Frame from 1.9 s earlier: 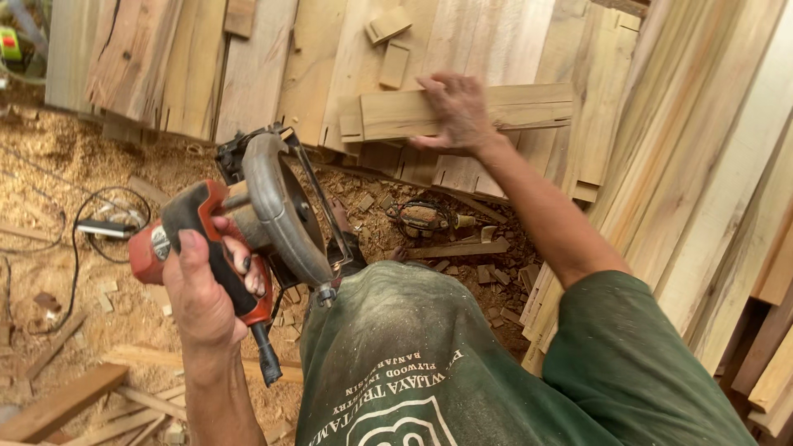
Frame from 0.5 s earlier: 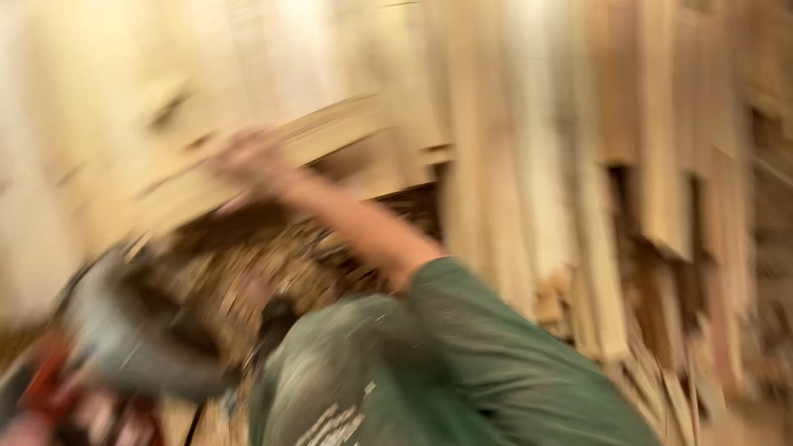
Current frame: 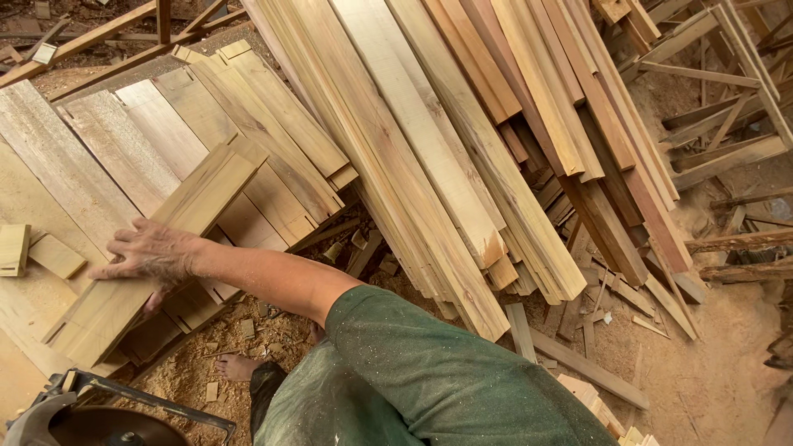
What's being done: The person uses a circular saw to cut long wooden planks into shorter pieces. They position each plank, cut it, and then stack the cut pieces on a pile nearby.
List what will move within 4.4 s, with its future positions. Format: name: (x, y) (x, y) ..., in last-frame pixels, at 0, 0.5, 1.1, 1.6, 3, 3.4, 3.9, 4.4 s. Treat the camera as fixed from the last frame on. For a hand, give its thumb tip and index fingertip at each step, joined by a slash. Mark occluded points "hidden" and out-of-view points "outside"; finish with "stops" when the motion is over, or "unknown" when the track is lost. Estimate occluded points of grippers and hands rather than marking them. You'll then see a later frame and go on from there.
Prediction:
right hand: (156, 319)/(86, 278) (129, 331)/(75, 292) (136, 326)/(82, 285) (126, 334)/(78, 290) stops

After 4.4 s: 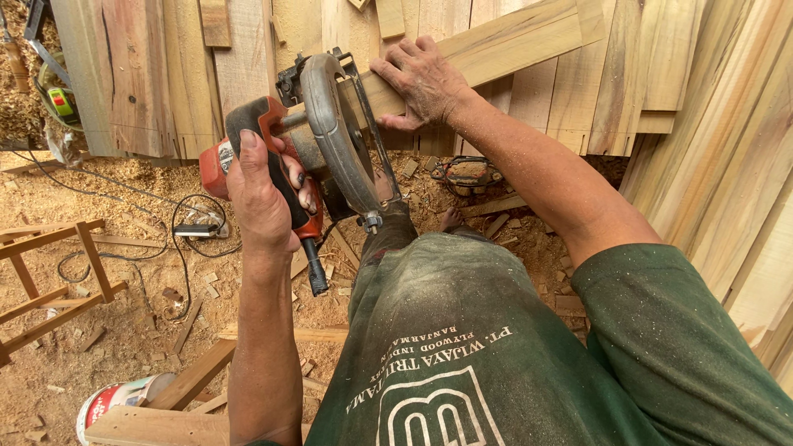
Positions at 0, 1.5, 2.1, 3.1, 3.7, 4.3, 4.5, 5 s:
red and grey circular saw: (299, 146) (290, 119) (285, 110) (287, 100) (286, 106) (275, 185) (285, 204) (328, 219)
yellowish plank with tenon ends: (463, 59) (462, 60) (459, 60) (460, 64) (459, 59) (508, 73) (519, 89) (510, 53)
left hand: (242, 136)/(279, 145) (227, 100)/(267, 119) (222, 83)/(262, 104) (220, 64)/(260, 90) (218, 74)/(265, 94) (194, 199)/(249, 179) (201, 227)/(259, 201) (261, 235)/(307, 214)
right hand: (381, 123)/(381, 61) (381, 124)/(381, 62) (381, 123)/(380, 63) (385, 124)/(384, 64) (384, 122)/(381, 62) (416, 127)/(422, 82) (433, 123)/(442, 105) (435, 69)/(433, 43)

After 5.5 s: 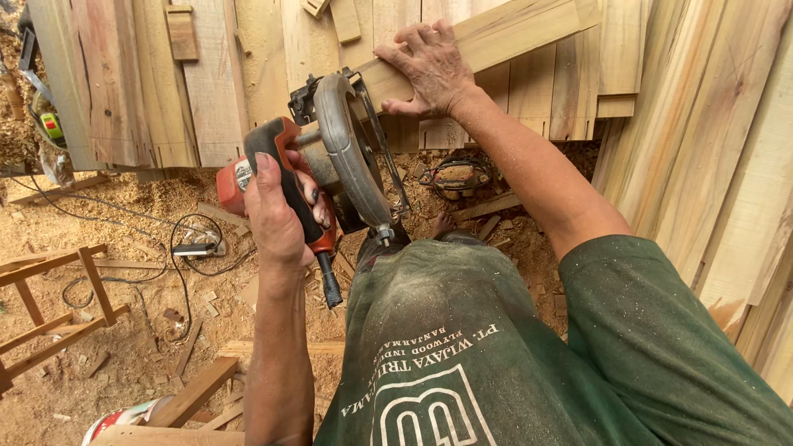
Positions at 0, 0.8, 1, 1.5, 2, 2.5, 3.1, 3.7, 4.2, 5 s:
red and grey circular saw: (315, 166) (329, 141) (326, 141) (321, 134) (313, 111) (307, 92) (293, 61) (261, 51) (228, 183) (247, 227)
yellowish plank with tenon ends: (468, 47) (480, 41) (480, 41) (480, 41) (481, 42) (482, 42) (477, 43) (464, 48) (478, 85) (478, 81)
left hand: (257, 157)/(298, 157) (268, 129)/(307, 137) (266, 128)/(304, 141) (261, 121)/(299, 136) (251, 94)/(289, 113) (240, 69)/(278, 95) (225, 23)/(264, 58) (189, 13)/(241, 47) (151, 194)/(207, 181) (179, 249)/(229, 225)
right hand: (385, 106)/(384, 45) (385, 108)/(382, 46) (385, 109)/(382, 47) (387, 109)/(383, 49) (388, 108)/(383, 49) (386, 109)/(383, 50) (386, 109)/(384, 52) (388, 110)/(385, 52) (412, 125)/(403, 104) (423, 98)/(426, 82)

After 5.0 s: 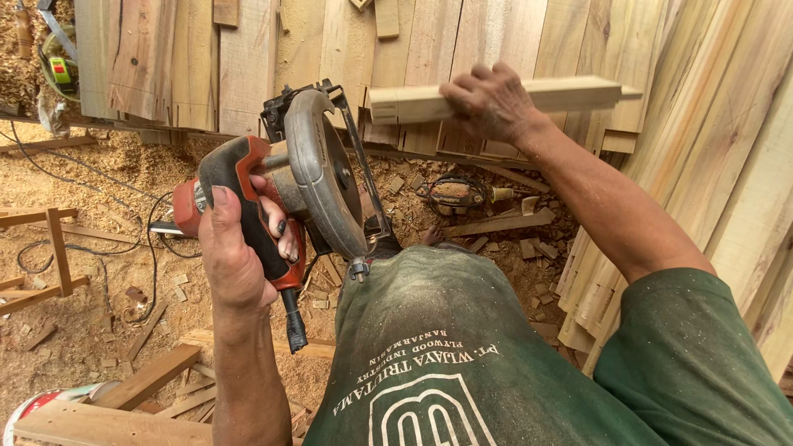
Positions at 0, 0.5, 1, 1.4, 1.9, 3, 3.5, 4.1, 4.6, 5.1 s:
red and grey circular saw: (280, 186) (310, 180) (344, 159) (342, 151) (341, 145) (339, 136) (339, 127) (337, 117) (334, 109) (332, 103)
yellowish plank with tenon ends: (501, 98) (483, 86) (492, 82) stops
left hand: (212, 194)/(261, 182) (257, 174)/(295, 176) (296, 148)/(328, 157) (295, 138)/(326, 150) (295, 130)/(323, 146) (290, 120)/(321, 136) (288, 110)/(319, 129) (288, 96)/(316, 116) (286, 88)/(315, 111) (282, 79)/(312, 104)
right hand: (446, 105)/(452, 91) (403, 119)/(403, 69) (399, 121)/(400, 64) (398, 118)/(407, 67) stops

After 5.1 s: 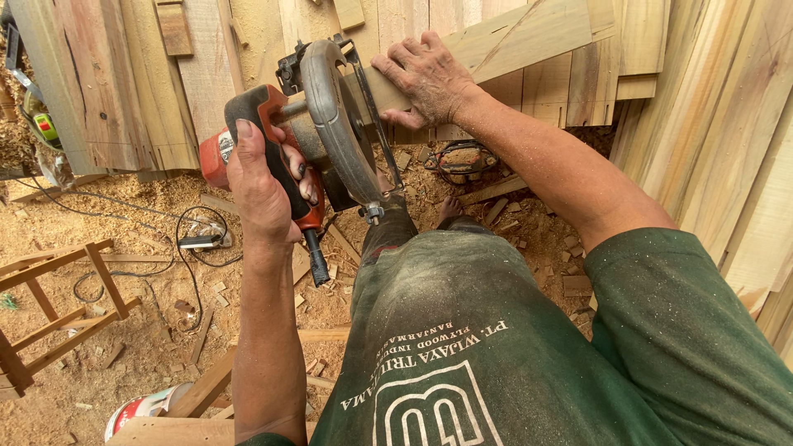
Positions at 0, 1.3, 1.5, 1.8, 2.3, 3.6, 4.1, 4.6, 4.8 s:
red and grey circular saw: (300, 134) (289, 100) (286, 92) (281, 76) (263, 61) (292, 220) (242, 247) (254, 258) (259, 256)
yellowish plank with tenon ends: (477, 52) (478, 50) (477, 48) (476, 49) (478, 50) (466, 67) (447, 68) (432, 87) (434, 84)
left hand: (238, 126)/(280, 137) (221, 83)/(265, 103) (219, 73)/(263, 96) (214, 52)/(259, 78) (185, 43)/(245, 64) (231, 227)/(279, 219) (178, 277)/(224, 246) (202, 269)/(245, 249) (209, 265)/(250, 247)
right hand: (386, 114)/(382, 56) (386, 115)/(381, 58) (386, 116)/(381, 58) (385, 116)/(382, 59) (384, 115)/(382, 55) (382, 123)/(371, 54) (354, 138)/(344, 72) (352, 122)/(334, 61) (364, 109)/(356, 51)

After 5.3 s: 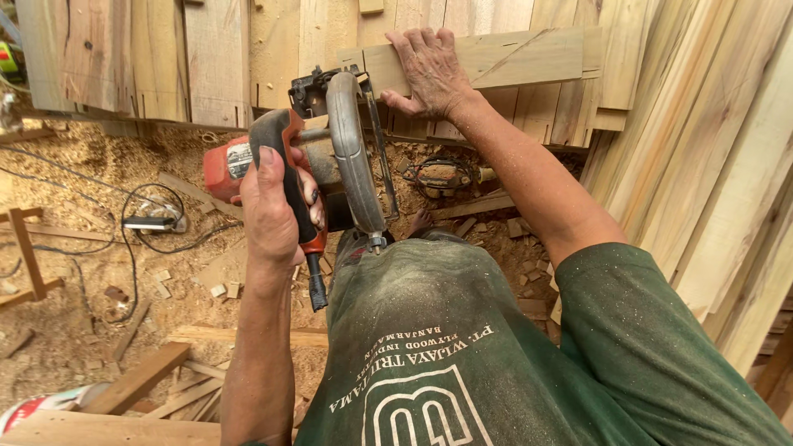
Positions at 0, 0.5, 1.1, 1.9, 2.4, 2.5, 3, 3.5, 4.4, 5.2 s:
red and grey circular saw: (310, 168) (323, 139) (305, 167) (307, 198) (304, 195) (308, 198) (316, 204) (299, 210) (275, 222) (292, 231)
yellowish plank with tenon ends: (470, 64) (487, 58) (471, 64) (660, 35) (637, 44) stops
pinkish plank with slotted ends: (419, 17) (419, 17) (419, 17) (419, 17) (419, 17) (419, 17) (491, 41) (500, 35) (469, 71) (510, 10)
left hand: (261, 151)/(298, 158) (270, 117)/(307, 130) (231, 154)/(275, 156) (232, 185)/(274, 188) (229, 189)/(269, 199) (235, 191)/(274, 199) (249, 204)/(289, 201) (233, 213)/(275, 209) (207, 228)/(253, 216) (238, 232)/(275, 221)
right hand: (385, 94)/(396, 35) (384, 95)/(395, 40) (460, 104)/(475, 35) (619, 38)/(665, 47) (581, 52)/(630, 33) (513, 85)/(563, 48) (464, 108)/(505, 55) (532, 122)/(552, 69) (409, 116)/(408, 53) (501, 41)/outside

